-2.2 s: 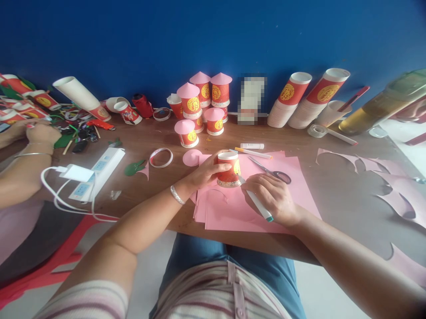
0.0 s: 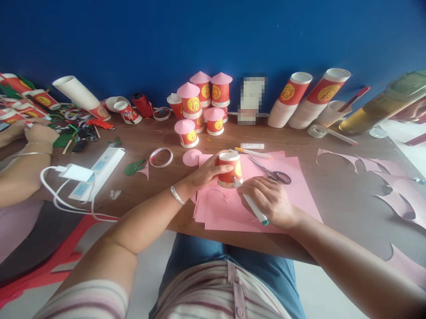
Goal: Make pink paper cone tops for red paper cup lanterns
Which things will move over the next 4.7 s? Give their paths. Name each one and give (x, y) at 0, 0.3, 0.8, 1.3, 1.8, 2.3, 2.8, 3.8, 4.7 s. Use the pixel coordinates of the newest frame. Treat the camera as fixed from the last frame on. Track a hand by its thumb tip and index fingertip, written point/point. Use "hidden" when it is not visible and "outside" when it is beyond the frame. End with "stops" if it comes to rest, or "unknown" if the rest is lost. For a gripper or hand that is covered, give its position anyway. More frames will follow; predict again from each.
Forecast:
left hand: (237, 168)/(238, 159) (236, 167)/(238, 159) (236, 167)/(237, 160) (230, 164)/(235, 153) (228, 165)/(236, 153) (233, 164)/(236, 154) (228, 162)/(235, 155) (232, 167)/(236, 159) (233, 168)/(239, 157)

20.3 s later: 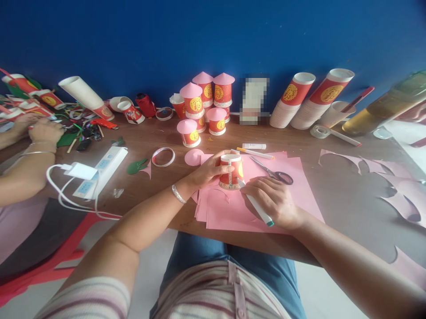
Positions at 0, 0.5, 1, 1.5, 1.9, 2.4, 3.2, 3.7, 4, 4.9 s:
white marker with green end: (256, 205) (259, 204) (254, 206) (257, 207) (256, 206) (256, 206) (257, 207) (254, 184) (255, 180) (249, 168)
left hand: (235, 168)/(240, 157) (231, 166)/(237, 154) (232, 166)/(237, 154) (230, 163)/(236, 151) (232, 165)/(238, 153) (228, 163)/(235, 151) (219, 158)/(228, 143) (230, 164)/(233, 147) (232, 170)/(237, 147) (239, 180)/(237, 168)
right hand: (252, 192)/(240, 195) (252, 191)/(243, 192) (251, 194)/(241, 194) (251, 195)/(241, 194) (255, 194)/(242, 194) (254, 194)/(241, 194) (251, 195)/(240, 194) (248, 181)/(244, 181) (248, 178)/(245, 176) (245, 173)/(241, 156)

